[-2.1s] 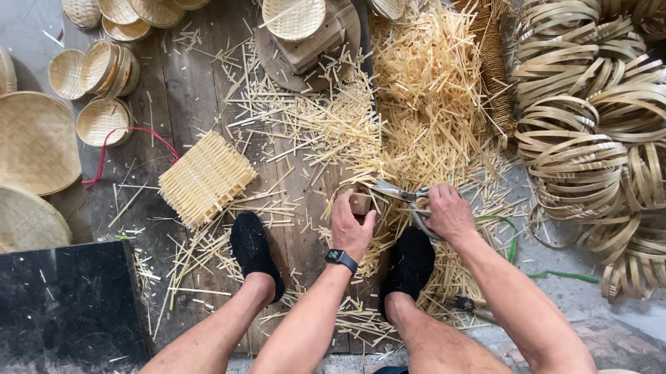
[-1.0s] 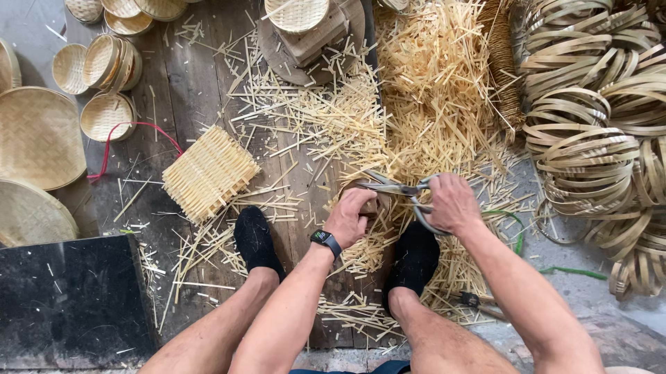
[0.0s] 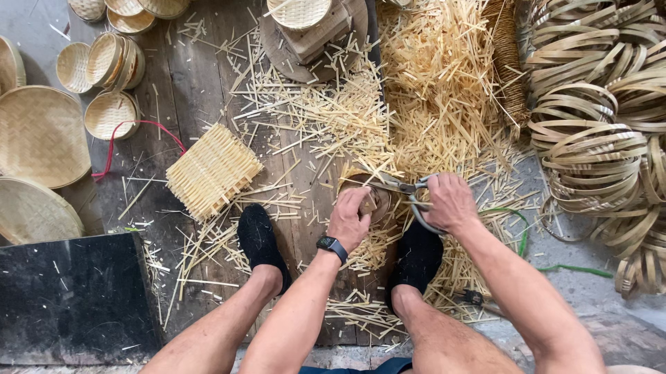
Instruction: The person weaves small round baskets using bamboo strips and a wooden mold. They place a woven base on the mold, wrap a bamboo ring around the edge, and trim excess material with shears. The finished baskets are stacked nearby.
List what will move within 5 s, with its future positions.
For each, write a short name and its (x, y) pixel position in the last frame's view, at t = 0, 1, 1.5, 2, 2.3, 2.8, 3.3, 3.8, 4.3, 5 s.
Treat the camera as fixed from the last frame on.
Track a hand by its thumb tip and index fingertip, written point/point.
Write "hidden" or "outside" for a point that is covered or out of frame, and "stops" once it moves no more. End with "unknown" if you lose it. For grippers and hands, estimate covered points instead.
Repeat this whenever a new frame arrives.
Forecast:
large metal shears: (408, 189) (413, 189) (415, 192) (413, 190) (452, 167) stops
round wooden mold with square handle: (368, 203) (365, 202) (366, 203) (368, 204) (370, 205) (375, 215) (374, 203) (373, 209) stops
small round woven basket: (366, 188) (365, 189) (366, 189) (368, 191) (371, 190) (376, 202) (374, 191) (369, 191) (362, 195) hidden
left hand: (364, 213)/(366, 188) (363, 214)/(366, 189) (364, 215)/(368, 191) (357, 214)/(373, 195) (380, 214)/(361, 188) (361, 197)/(356, 192) (351, 202)/(354, 202) (353, 210)/(355, 206) (352, 192)/(357, 192) (328, 169)/(334, 183)
right hand: (422, 199)/(441, 189) (432, 196)/(443, 186) (434, 201)/(447, 192) (430, 199)/(448, 193) (455, 189)/(477, 176) (388, 198)/(394, 198) (394, 207)/(393, 211) (391, 207)/(393, 213) (377, 220)/(385, 213) (393, 211)/(382, 208)

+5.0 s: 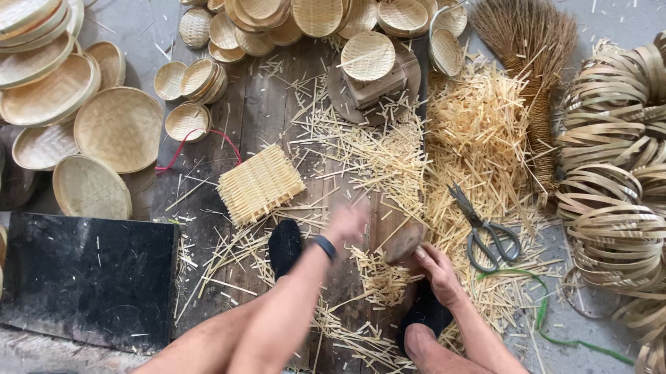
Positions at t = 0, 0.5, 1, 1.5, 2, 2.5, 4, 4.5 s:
round wooden mold with square handle: (405, 244) (390, 235) (388, 232) (386, 231) (387, 230) hidden hidden hidden
square woven bamboo mat: (260, 184) (260, 184) (258, 176) (256, 176) (252, 173) (378, 236) (406, 234) (406, 237)
left hand: (366, 199)/(368, 213) (319, 207)/(310, 193) (278, 199)/(273, 186) (275, 197)/(270, 193) (254, 175)/(254, 177) (393, 281)/(396, 269) (357, 227)/(341, 212) (332, 215)/(322, 207)
right hand: (421, 249)/(410, 245) (404, 238)/(401, 245) (417, 241)/(410, 247) (416, 240)/(409, 244) (421, 238)/(413, 239) (416, 240)/(420, 236) (596, 276)/(611, 282) (650, 367)/outside

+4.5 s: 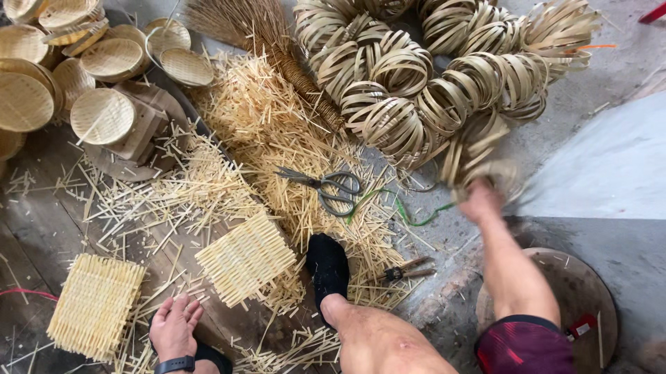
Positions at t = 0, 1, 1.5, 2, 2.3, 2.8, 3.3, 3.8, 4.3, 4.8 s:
thin bamboo ring: hidden (423, 208) (353, 218) outside (323, 281) (345, 214) (281, 365) (202, 308) (229, 316) (223, 314)
small bunch of bamboo rings: (489, 182) (420, 215) (403, 204) stops
left hand: (182, 297)/(173, 298) (176, 287)/(165, 286) (254, 303)/(238, 282) (139, 350)/(213, 343) (198, 302)/(238, 294) (237, 289)/(258, 282) (177, 286)/(222, 337) (111, 309)/(152, 303) (170, 287)/(188, 296) (165, 279)/(178, 297)
right hand: (455, 198)/(466, 192) (403, 195)/(409, 197) (377, 212)/(359, 187) outside (299, 259)/(298, 248) (334, 189)/(332, 182) (242, 339)/(227, 345) (217, 267)/(220, 277) (199, 274)/(214, 293) (199, 259)/(224, 282)

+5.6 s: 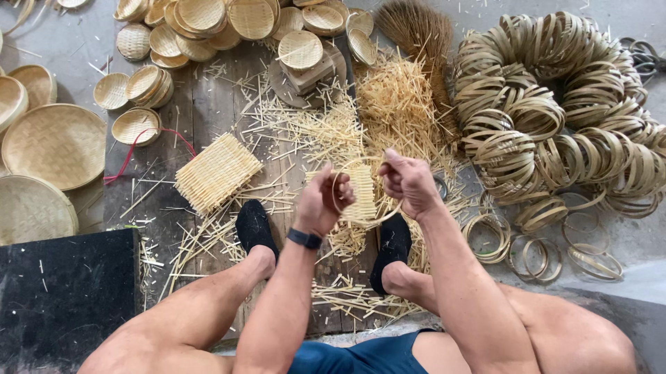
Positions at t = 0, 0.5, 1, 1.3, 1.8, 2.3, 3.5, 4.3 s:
square woven bamboo mat: (356, 194) (356, 194) (356, 194) (339, 153) (341, 149) (330, 170) (367, 182) (395, 172)
thin bamboo ring: (367, 190) (354, 201) (339, 202) (337, 203) (338, 196) (341, 202) (350, 207) (353, 195)
left hand: (326, 164)/(337, 180) (322, 159)/(325, 175) (317, 198)/(314, 189) (316, 199)/(312, 197) (317, 195)/(313, 194) (319, 199)/(315, 196) (341, 182)/(343, 182) (344, 180)/(342, 180)
right hand: (391, 149)/(387, 170) (374, 158)/(367, 176) (359, 196)/(364, 192) (357, 196)/(362, 192) (358, 189)/(362, 187) (361, 196)/(365, 193) (340, 225)/(346, 235) (363, 185)/(371, 197)

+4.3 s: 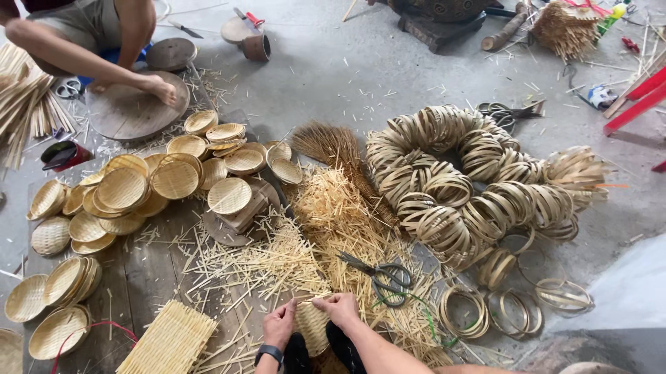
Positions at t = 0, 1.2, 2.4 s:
large metal shears: (375, 272) (367, 304) (351, 315)
round wooden mold with square handle: hidden (294, 325) (312, 320)
square woven bamboo mat: (312, 320) (297, 287) (297, 282)
thin bamboo ring: (311, 314) (291, 324) (308, 318)
left hand: (298, 302)/(297, 301) (297, 334)/(293, 314) (313, 334)/(308, 309)
right hand: (315, 302)/(328, 311) (382, 326)/(384, 308) (366, 327)/(371, 310)

